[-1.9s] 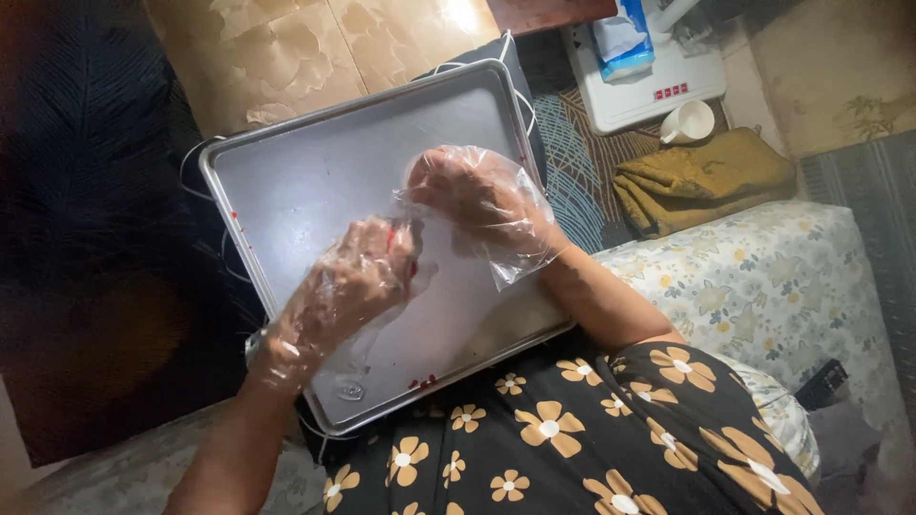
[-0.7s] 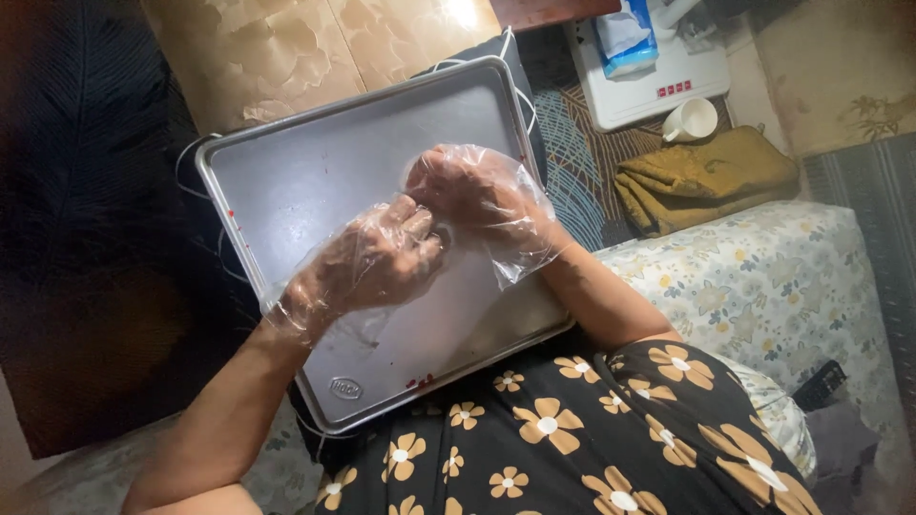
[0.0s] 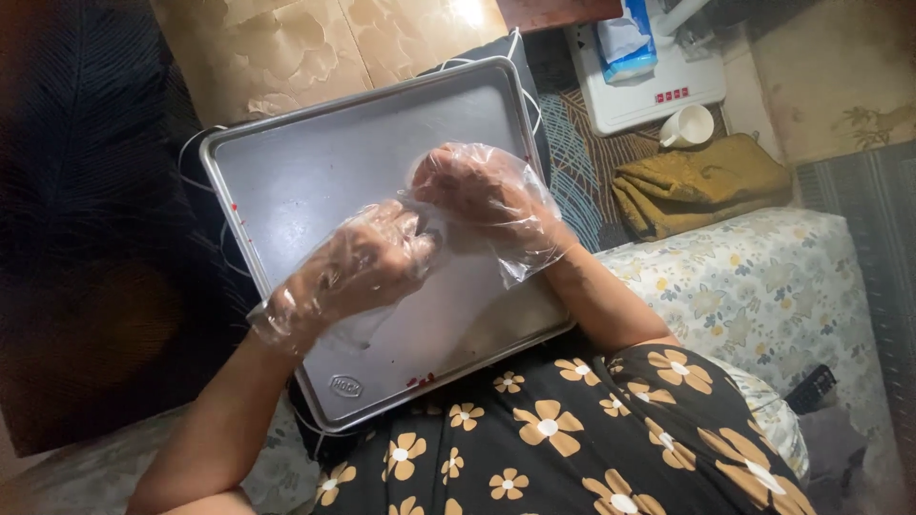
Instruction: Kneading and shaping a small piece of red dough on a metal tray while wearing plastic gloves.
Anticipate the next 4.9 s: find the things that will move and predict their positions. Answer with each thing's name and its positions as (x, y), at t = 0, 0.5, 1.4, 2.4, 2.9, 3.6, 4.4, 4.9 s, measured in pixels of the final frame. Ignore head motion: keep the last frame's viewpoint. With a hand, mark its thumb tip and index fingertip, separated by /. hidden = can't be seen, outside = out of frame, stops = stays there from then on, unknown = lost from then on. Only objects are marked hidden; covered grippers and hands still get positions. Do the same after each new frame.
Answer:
small piece of red dough: hidden hidden (415, 244) (389, 259) (373, 268) (363, 223) (374, 295) (379, 289)
left hand: (429, 264)/(426, 255) (437, 252)/(421, 256) (428, 259)/(401, 226) (346, 96)/(266, 27) (294, 206)/(320, 206) (298, 196)/(319, 219) (284, 187)/(317, 214) (291, 186)/(320, 215)
right hand: (426, 200)/(416, 199) (432, 196)/(420, 197) (427, 197)/(425, 195) (348, 274)/(330, 276) (366, 325)/(339, 241) (372, 311)/(347, 239) (358, 302)/(369, 277) (359, 332)/(345, 295)

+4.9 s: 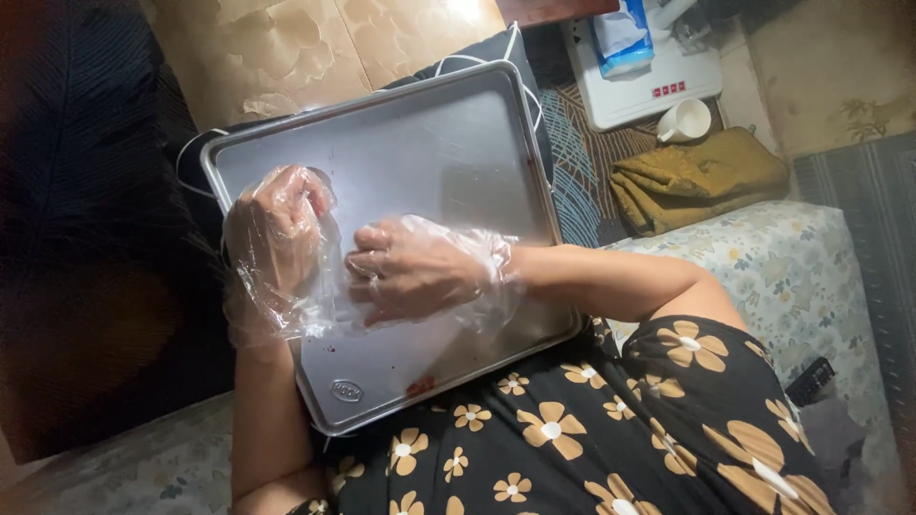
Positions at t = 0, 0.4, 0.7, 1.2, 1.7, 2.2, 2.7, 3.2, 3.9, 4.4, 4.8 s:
small piece of red dough: (382, 289) (388, 282) (407, 261) (391, 253) (375, 246) (369, 273) (363, 302) hidden hidden (337, 247) (351, 256)
left hand: (290, 186)/(320, 215) (283, 187)/(320, 216) (286, 184)/(320, 213) (287, 185)/(322, 213) (285, 193)/(317, 214) (293, 190)/(321, 216) (282, 208)/(305, 223) (294, 207)/(309, 230) (287, 208)/(303, 232) (291, 211)/(312, 226) (295, 206)/(321, 219)
right hand: (362, 332)/(346, 295) (368, 316)/(367, 285) (373, 278)/(386, 267) (360, 269)/(373, 260) (366, 312)/(341, 258) (358, 292)/(374, 271) (343, 319)/(344, 291) (355, 321)/(370, 293) (350, 337)/(346, 292) (349, 332)/(322, 276) (357, 318)/(349, 287)

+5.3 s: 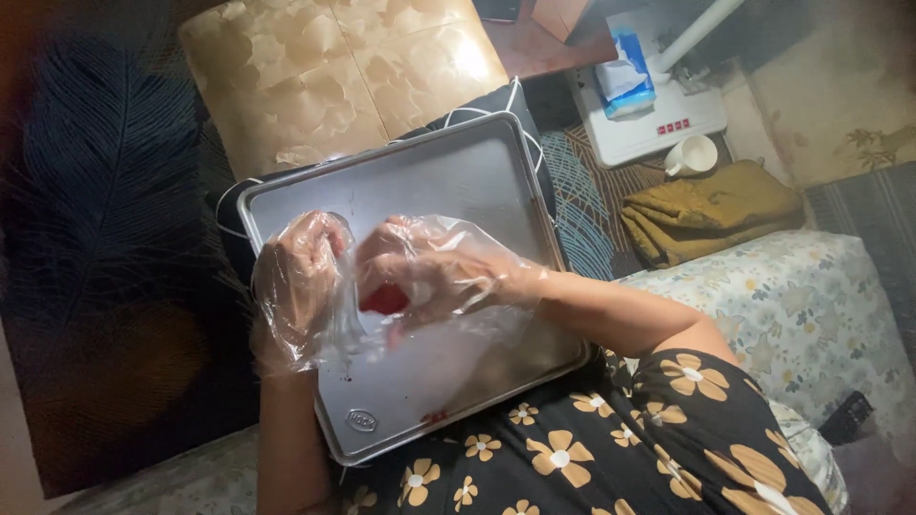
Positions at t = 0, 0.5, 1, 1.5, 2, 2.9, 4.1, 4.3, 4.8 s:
small piece of red dough: (384, 298) (383, 273) (383, 250) (378, 260) (374, 269) (395, 279) (378, 290) (387, 295) (394, 290)
right hand: (397, 356)/(373, 303) (368, 318)/(373, 296) (375, 335)/(360, 279) (368, 315)/(377, 286) (373, 310)/(379, 284) (367, 320)/(377, 286) (366, 314)/(361, 275) (370, 314)/(383, 281) (391, 295)/(385, 273)

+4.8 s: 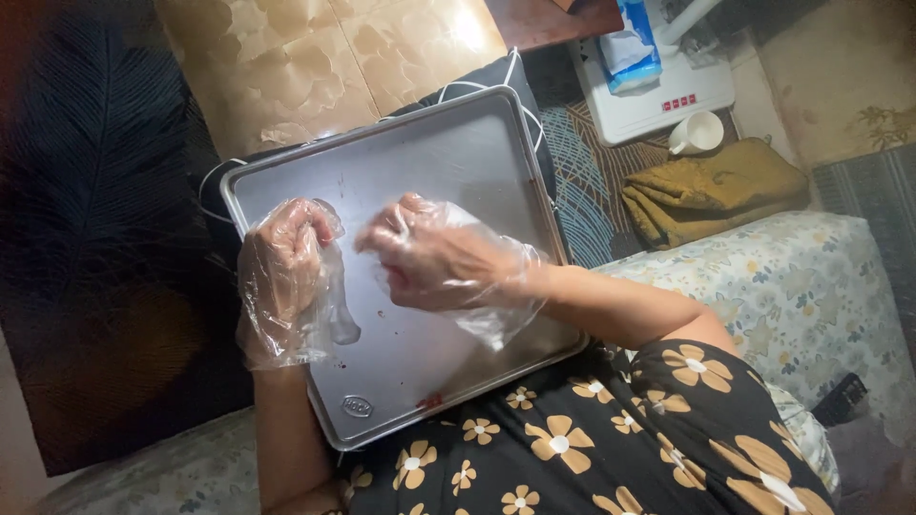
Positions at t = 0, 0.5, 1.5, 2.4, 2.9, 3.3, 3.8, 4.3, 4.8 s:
small piece of red dough: (385, 275) (393, 269) hidden (387, 293) hidden hidden hidden (365, 221) (368, 290)
right hand: (382, 281)/(375, 258) (360, 300)/(375, 257) (363, 319)/(365, 267) (377, 316)/(380, 277) (354, 317)/(356, 289) (349, 320)/(348, 283) (356, 292)/(369, 261) (358, 329)/(340, 256) (357, 317)/(364, 276)

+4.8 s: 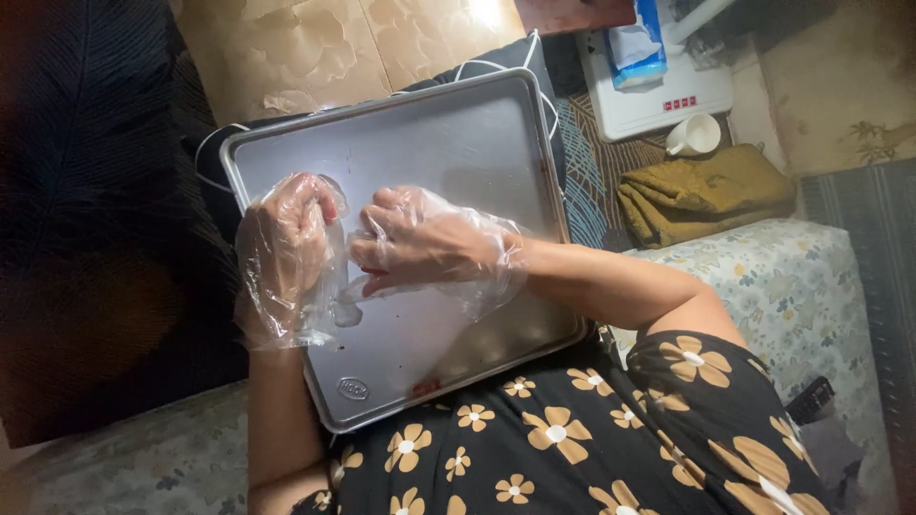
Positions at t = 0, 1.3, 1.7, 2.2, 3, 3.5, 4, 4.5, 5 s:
small piece of red dough: (376, 272) hidden hidden (404, 261) (407, 258) hidden hidden hidden (402, 268)
right hand: (364, 299)/(372, 257) (375, 293)/(395, 247) (361, 280)/(360, 219) (380, 291)/(403, 256) (373, 280)/(376, 241) (361, 299)/(362, 239) (381, 289)/(392, 250) (367, 273)/(386, 249) (379, 316)/(397, 254)

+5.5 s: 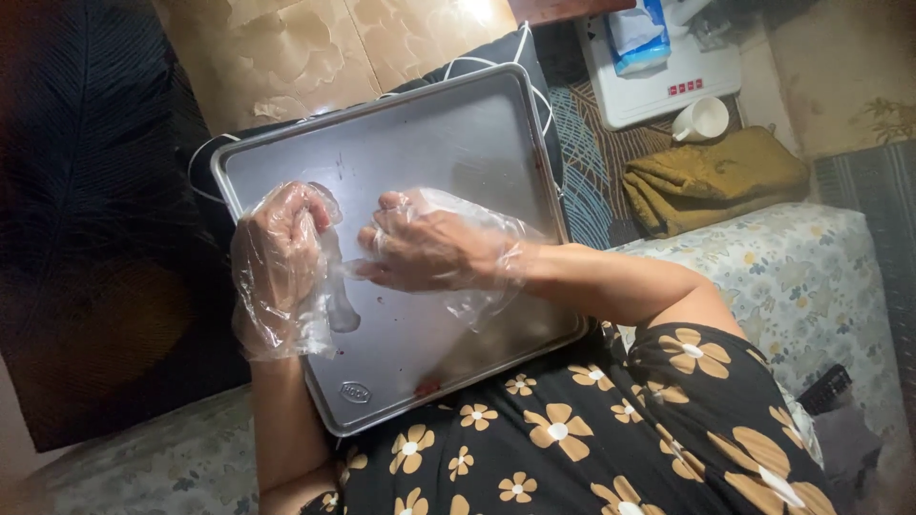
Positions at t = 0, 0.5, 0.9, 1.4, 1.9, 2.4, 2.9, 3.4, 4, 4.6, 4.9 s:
small piece of red dough: (388, 273) (385, 269) (380, 253) (374, 232) (373, 226) (372, 220) (402, 228) (396, 233) (380, 226) (388, 222) (388, 239)
left hand: (298, 220)/(324, 231) (297, 220)/(321, 233) (299, 222)/(326, 235) (301, 221)/(322, 233) (300, 219)/(321, 232) (382, 232)/(363, 212) (416, 229)/(392, 214) (396, 265)/(369, 231) (369, 237)/(366, 229) (364, 223)/(366, 215) (389, 271)/(369, 224)
right hand: (363, 275)/(370, 241) (361, 310)/(378, 250) (391, 282)/(386, 268) (357, 317)/(373, 252) (363, 282)/(385, 255) (384, 242)/(387, 229) (408, 244)/(397, 217) (407, 252)/(403, 211) (403, 246)/(400, 222) (426, 227)/(405, 199) (429, 253)/(406, 234)

